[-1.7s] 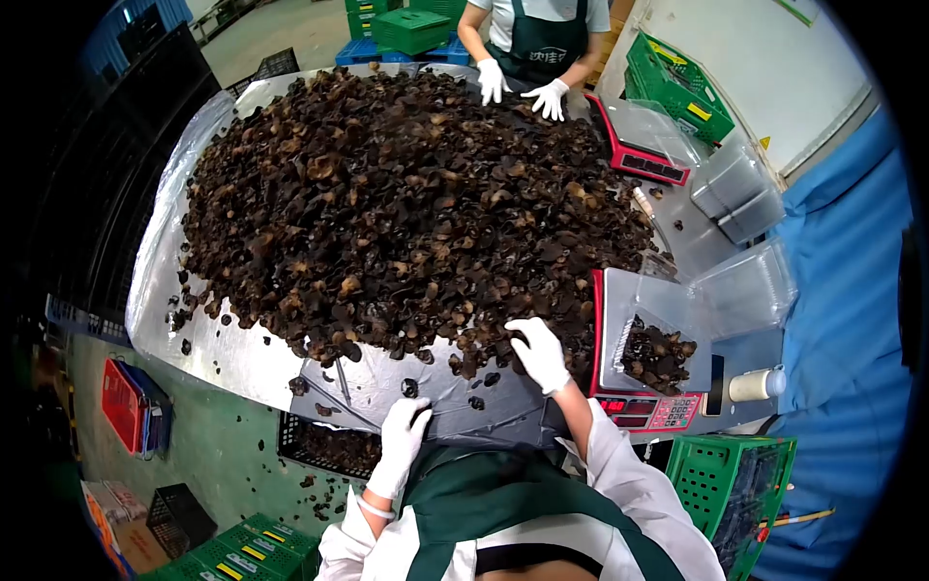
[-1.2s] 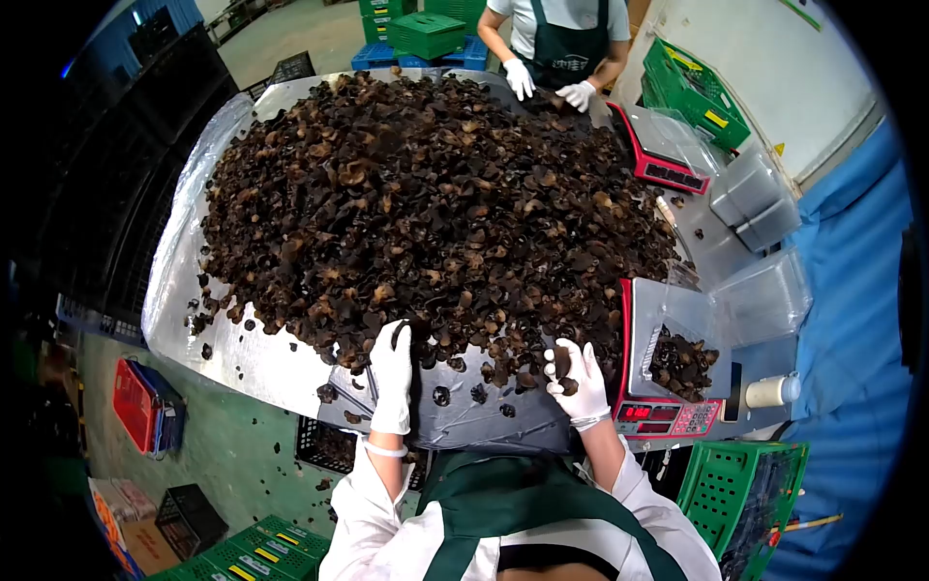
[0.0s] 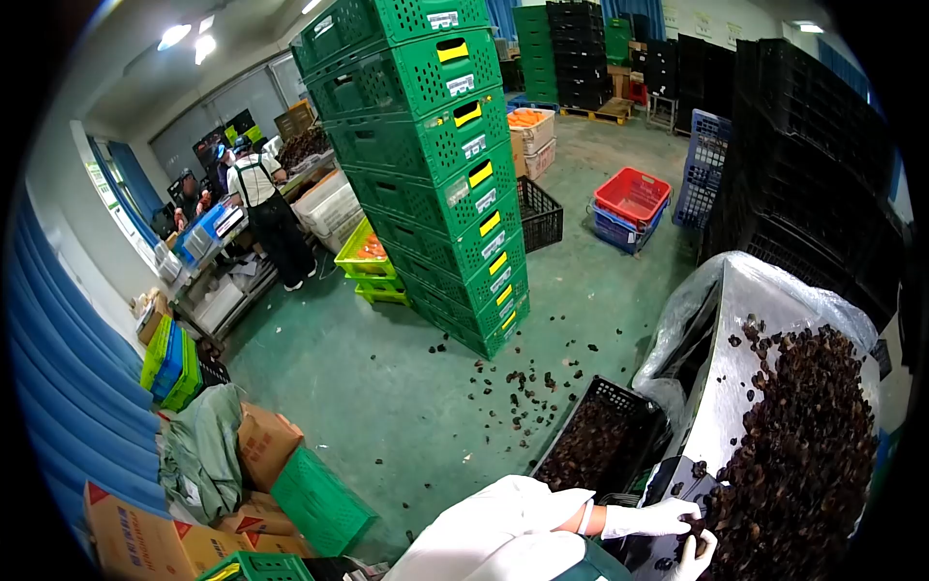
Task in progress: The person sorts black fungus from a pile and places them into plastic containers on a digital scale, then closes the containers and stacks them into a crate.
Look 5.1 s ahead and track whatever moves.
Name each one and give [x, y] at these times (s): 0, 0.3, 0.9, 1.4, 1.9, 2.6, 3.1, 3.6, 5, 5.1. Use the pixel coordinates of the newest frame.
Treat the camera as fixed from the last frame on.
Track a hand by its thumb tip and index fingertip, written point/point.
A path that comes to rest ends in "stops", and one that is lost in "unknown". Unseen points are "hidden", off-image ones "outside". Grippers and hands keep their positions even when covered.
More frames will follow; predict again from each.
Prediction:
left hand: [687, 528]/[694, 523] [697, 531]/[700, 529] outside unknown
right hand: [693, 535]/[702, 531] [720, 555]/[714, 537] outside unknown

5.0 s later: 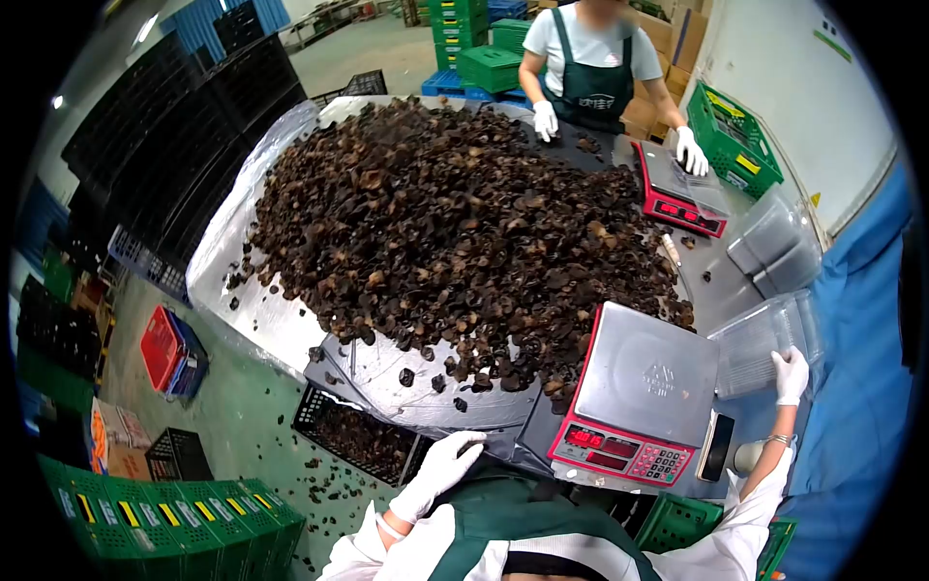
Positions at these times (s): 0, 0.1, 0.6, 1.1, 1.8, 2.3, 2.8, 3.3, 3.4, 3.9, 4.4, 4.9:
clear plastic clamshell container: [761, 346] [760, 346] [634, 394] [627, 399] [627, 399] [627, 399] [627, 399] [627, 399] [627, 399] [627, 399] [627, 399] [632, 410]
handful of black fungus: hidden hidden hidden hidden hidden hidden hidden hidden hidden [441, 360] [625, 390] [653, 415]
handful of black fungus: hidden hidden hidden hidden hidden hidden hidden hidden hidden [388, 357] [548, 357] [622, 396]
left hand: [481, 448]/[481, 437] [466, 442]/[468, 431] [377, 377]/[372, 359] [365, 343]/[356, 316] [382, 379]/[369, 341] [375, 385]/[357, 351] [381, 392]/[363, 354] [383, 389]/[378, 352] [383, 387]/[385, 354] [381, 344]/[390, 339] [535, 324]/[560, 331] [619, 353]/[628, 360]
right hand: [780, 352]/[786, 363] [801, 348]/[800, 363] [622, 461]/[638, 434] [383, 344]/[373, 296] [402, 345]/[396, 306] [388, 320]/[398, 314] [353, 370]/[352, 344] [392, 390]/[384, 353] [403, 385]/[390, 357] [449, 345]/[440, 333] [644, 386]/[635, 366] [697, 404]/[679, 392]

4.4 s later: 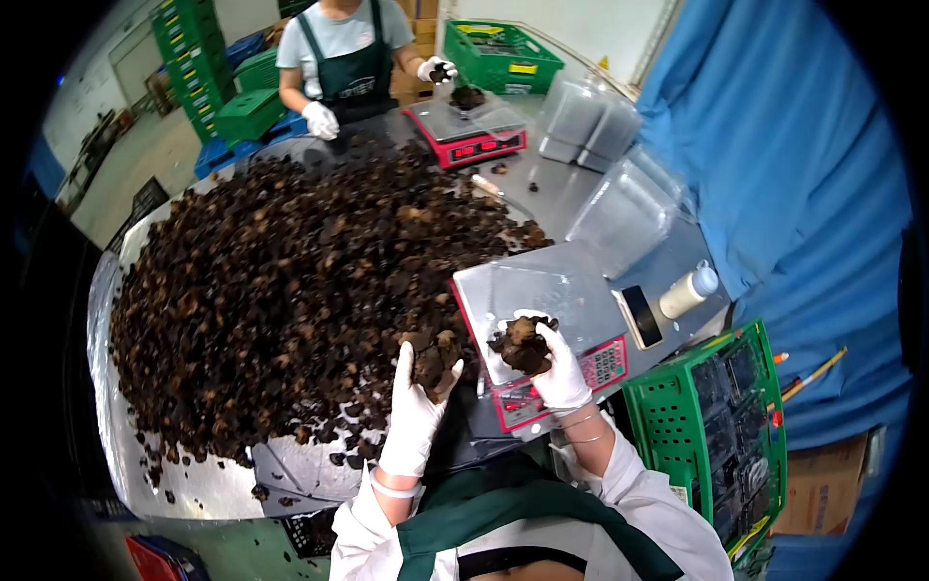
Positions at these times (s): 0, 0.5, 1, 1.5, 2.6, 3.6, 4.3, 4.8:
clear plastic clamshell container: [534, 353] [541, 351] [524, 356] [542, 318] stops
handful of black fungus: [523, 344] [563, 345] hidden hidden hidden hidden hidden hidden
handful of black fungus: [434, 365] [524, 349] hidden hidden hidden hidden hidden hidden
handful of black fungus: hidden hidden hidden hidden hidden hidden [368, 458] [379, 422]
left hand: [401, 346]/[428, 335] [493, 317]/[507, 314] [507, 410]/[500, 389] [475, 418]/[463, 402] [321, 477]/[310, 468] [350, 465]/[328, 442] [347, 486]/[336, 470] [309, 444]/[324, 433]
right hand: [537, 330]/[516, 318] [596, 309]/[572, 309] [526, 291]/[523, 281] [521, 343]/[510, 325] [352, 452]/[337, 449] [347, 445]/[319, 424] [376, 474]/[356, 454] [371, 414]/[358, 408]

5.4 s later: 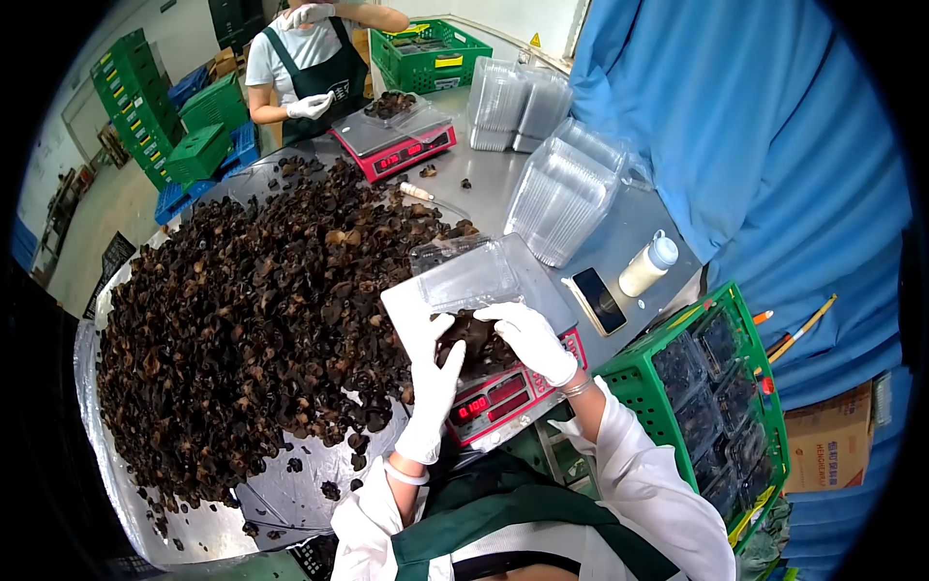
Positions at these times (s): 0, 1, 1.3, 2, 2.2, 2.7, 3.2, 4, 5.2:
clear plastic clamshell container: [473, 331] [480, 341] [478, 341] [517, 396] [719, 367] [752, 513] hidden hidden hidden
clear plastic clamshell container: hidden hidden hidden hidden hidden hidden hidden [556, 192] [487, 335]
left hand: [456, 346]/[446, 322] [419, 375]/[417, 370] [443, 382]/[442, 378] [464, 372]/[466, 353] [492, 369]/[499, 341] [495, 378]/[493, 361] [529, 394]/[534, 380] [382, 497]/[374, 485] [172, 434]/[153, 435]
right hand: [497, 323]/[483, 315] [541, 311]/[540, 303] [542, 350]/[537, 355] [587, 403]/[607, 349] [729, 400]/[770, 365] [772, 497]/[784, 500] [768, 428]/[779, 421] [587, 175]/[602, 180] [188, 433]/[140, 403]

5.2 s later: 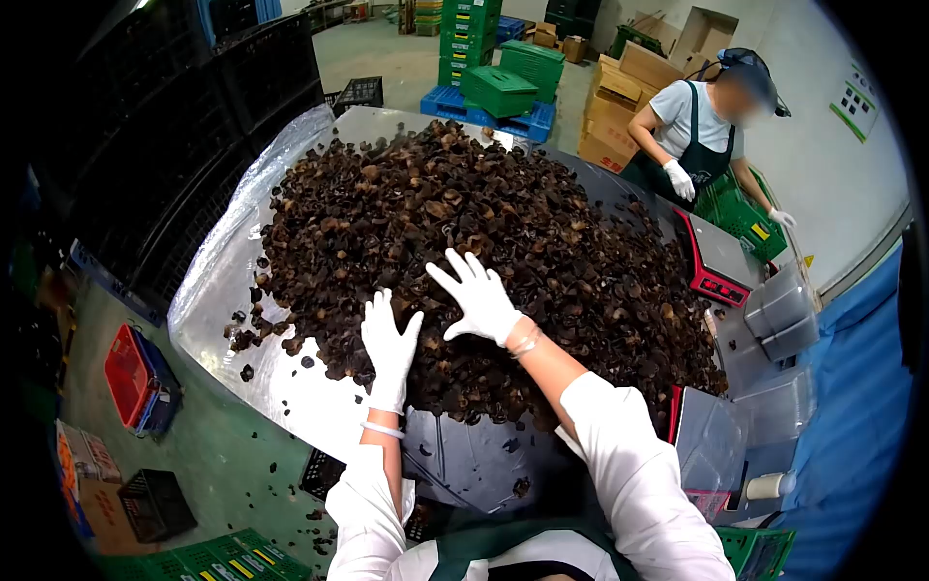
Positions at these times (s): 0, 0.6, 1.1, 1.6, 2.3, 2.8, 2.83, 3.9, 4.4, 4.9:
clear plastic clamshell container: [707, 453] [707, 453] [707, 453] [707, 453] [707, 453] [707, 453] [707, 453] [707, 453] [707, 453] [714, 470]
handful of black fungus: hidden hidden hidden hidden hidden [552, 485] [550, 486] [707, 478] [726, 468] [718, 475]
left hand: [418, 316]/[384, 292] [495, 378]/[499, 354] [518, 480]/[529, 465] [484, 486]/[480, 468] [508, 481]/[513, 463] [517, 479]/[530, 460] [518, 479]/[529, 461] [686, 463]/[690, 460] [718, 459]/[714, 457] [717, 474]/[732, 455]
right hand: [451, 338]/[434, 265] [509, 371]/[498, 330] [551, 454]/[545, 425] [568, 487]/[566, 462] [585, 471]/[588, 452] [570, 487]/[569, 472] [566, 492]/[566, 471] [712, 480]/[715, 461] [728, 485]/[737, 466] [725, 471]/[737, 452]

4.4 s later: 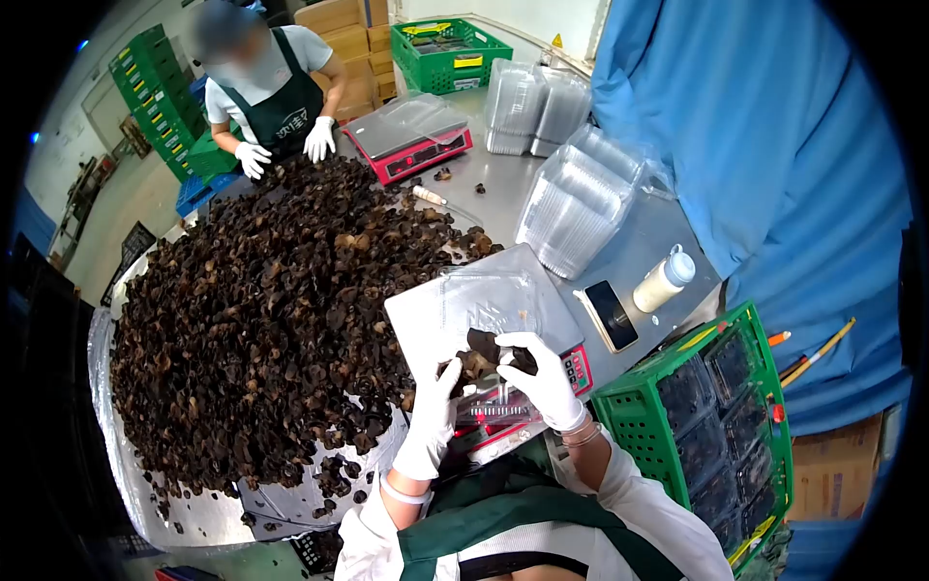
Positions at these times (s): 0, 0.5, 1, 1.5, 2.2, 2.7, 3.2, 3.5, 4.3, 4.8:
small bunch of black fungus: hidden hidden hidden hidden [325, 487] [317, 485] [377, 433] [376, 435] [374, 439] [381, 432]
left hand: [455, 360]/[460, 355] [475, 373]/[471, 341] [315, 508]/[304, 504] [325, 511]/[316, 505] [301, 504]/[309, 501] [290, 529]/[284, 525] [333, 497]/[319, 485] [311, 516]/[304, 512] [364, 465]/[356, 446] [330, 463]/[331, 461]
right hand: [497, 380]/[497, 346] [491, 360]/[483, 329] [361, 452]/[348, 443] [313, 460]/[314, 458] [327, 491]/[324, 479] [316, 481]/[308, 470] [374, 416]/[362, 410] [375, 430]/[373, 411] [377, 445]/[368, 423] [386, 441]/[375, 418]

